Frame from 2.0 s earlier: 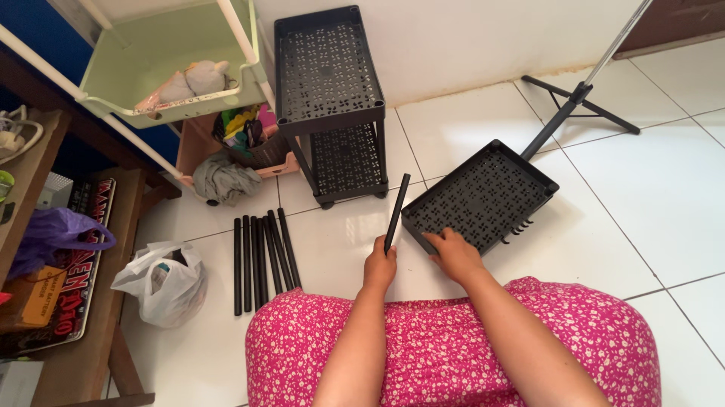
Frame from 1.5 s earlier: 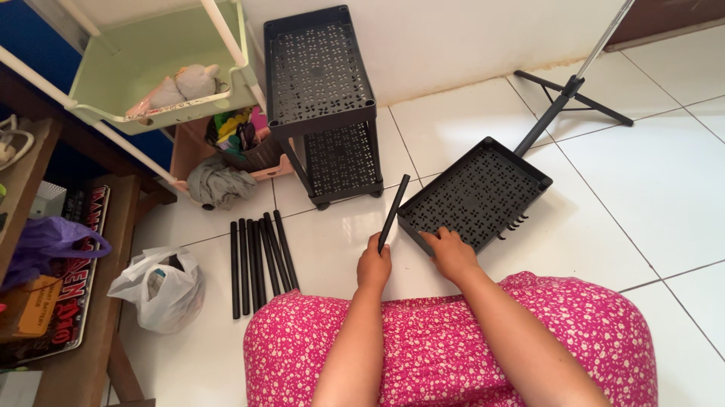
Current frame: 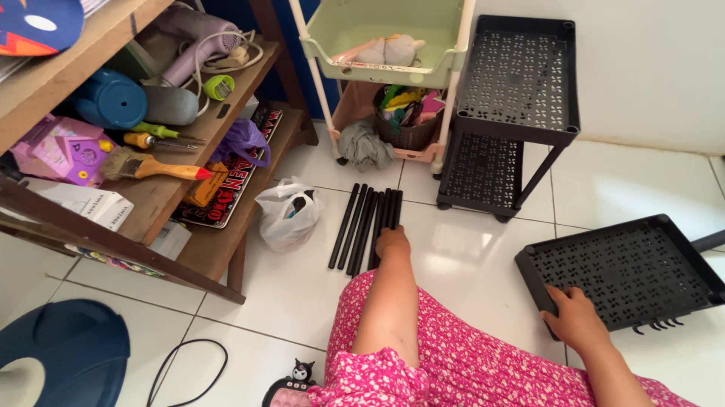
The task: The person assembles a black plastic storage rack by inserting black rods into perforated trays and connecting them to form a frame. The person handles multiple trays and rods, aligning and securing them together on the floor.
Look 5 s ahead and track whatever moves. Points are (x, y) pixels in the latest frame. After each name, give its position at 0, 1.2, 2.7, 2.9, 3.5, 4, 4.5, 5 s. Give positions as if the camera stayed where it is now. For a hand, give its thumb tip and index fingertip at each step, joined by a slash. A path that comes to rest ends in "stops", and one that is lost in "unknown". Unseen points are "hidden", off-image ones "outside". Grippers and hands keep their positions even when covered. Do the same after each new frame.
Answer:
black perforated tray with hooks: (617, 275) (640, 284) outside stops
black two-tier wheeled rack: (510, 119) (510, 119) (527, 127) (571, 156) (598, 191) (597, 197) stops
black plastic rod: (395, 220) (377, 216) (375, 229) stops
black plastic rod: (464, 157) (464, 157) (477, 167) hidden hidden hidden hidden hidden
left hand: (400, 246)/(398, 228) (377, 218)/(367, 228) (541, 154)/(557, 147) (588, 193)/(610, 185) (642, 243)/(636, 241) (641, 246)/(632, 245) stops
right hand: (544, 315)/(546, 285) (573, 317)/(575, 302) (594, 266)/(625, 249) (611, 251)/(641, 237) (670, 265)/(648, 255) (671, 269)/(645, 252) (672, 270)/(644, 252) (668, 269)/(638, 254)

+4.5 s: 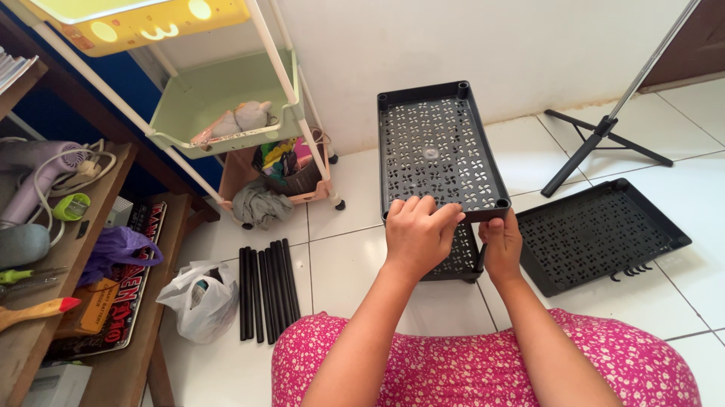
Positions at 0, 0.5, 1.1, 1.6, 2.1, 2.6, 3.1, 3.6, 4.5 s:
black two-tier wheeled rack: (439, 181) (437, 182) (440, 184) (440, 184) (441, 187) (437, 183) (434, 198) (430, 201) (419, 215)
black plastic rod: hidden hidden hidden hidden hidden hidden (407, 233) (415, 244) (420, 262)
left hand: (459, 215)/(456, 214) (459, 216)/(456, 213) (419, 218)/(398, 195) (397, 222)/(380, 197) (401, 219)/(391, 199) (414, 204)/(400, 179) (492, 219)/(476, 180) (491, 241)/(476, 237) (498, 266)/(471, 266)
right hand: (499, 219)/(484, 212) (499, 219)/(483, 215) (505, 213)/(490, 217) (501, 213)/(487, 219) (503, 215)/(489, 223) (510, 218)/(508, 214) (503, 224)/(503, 208) (501, 225)/(496, 223) (507, 241)/(502, 246)

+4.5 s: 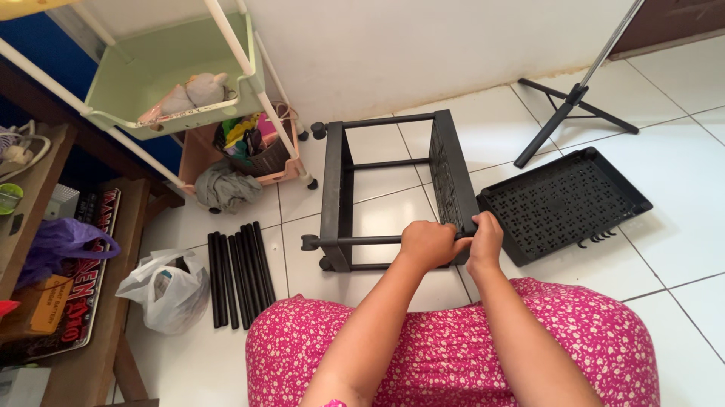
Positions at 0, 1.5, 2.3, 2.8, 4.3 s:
black two-tier wheeled rack: (393, 192) (383, 191) (383, 191) (383, 190) (362, 195)
black plastic rod: (394, 240) (385, 238) (387, 238) (389, 238) (287, 221)
left hand: (470, 241)/(444, 242) (314, 219)/(315, 218) (315, 219)/(316, 217) (313, 219)/(314, 216) (294, 223)/(307, 220)
right hand: (479, 216)/(474, 220) (332, 247)/(333, 224) (333, 247)/(334, 229) (334, 247)/(332, 226) (299, 272)/(272, 279)

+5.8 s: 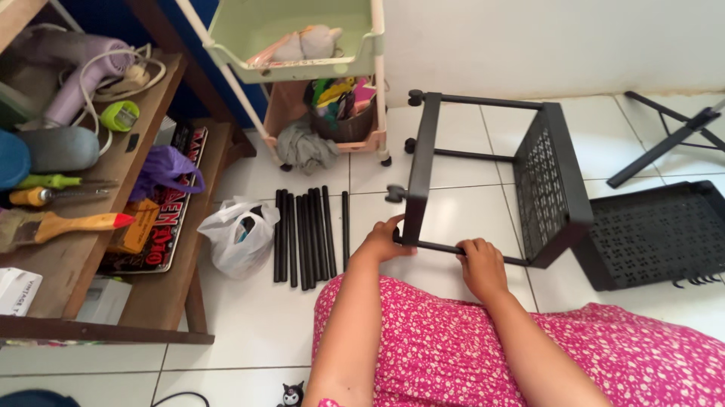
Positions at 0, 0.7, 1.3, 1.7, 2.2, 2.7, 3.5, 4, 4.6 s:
black two-tier wheeled rack: (489, 181) (518, 164) (528, 200) (531, 209) (535, 213) (535, 216) (532, 211) stops
left hand: (413, 255)/(403, 215) (376, 201)/(377, 194) (419, 219)/(412, 198) (398, 198)/(389, 184) (455, 155)/(458, 134) (452, 155)/(459, 136) stops
right hand: (459, 257)/(459, 248) (487, 208)/(484, 193) (494, 201)/(490, 181) (439, 190)/(449, 169) (446, 195)/(455, 194) (450, 195)/(454, 198) stops

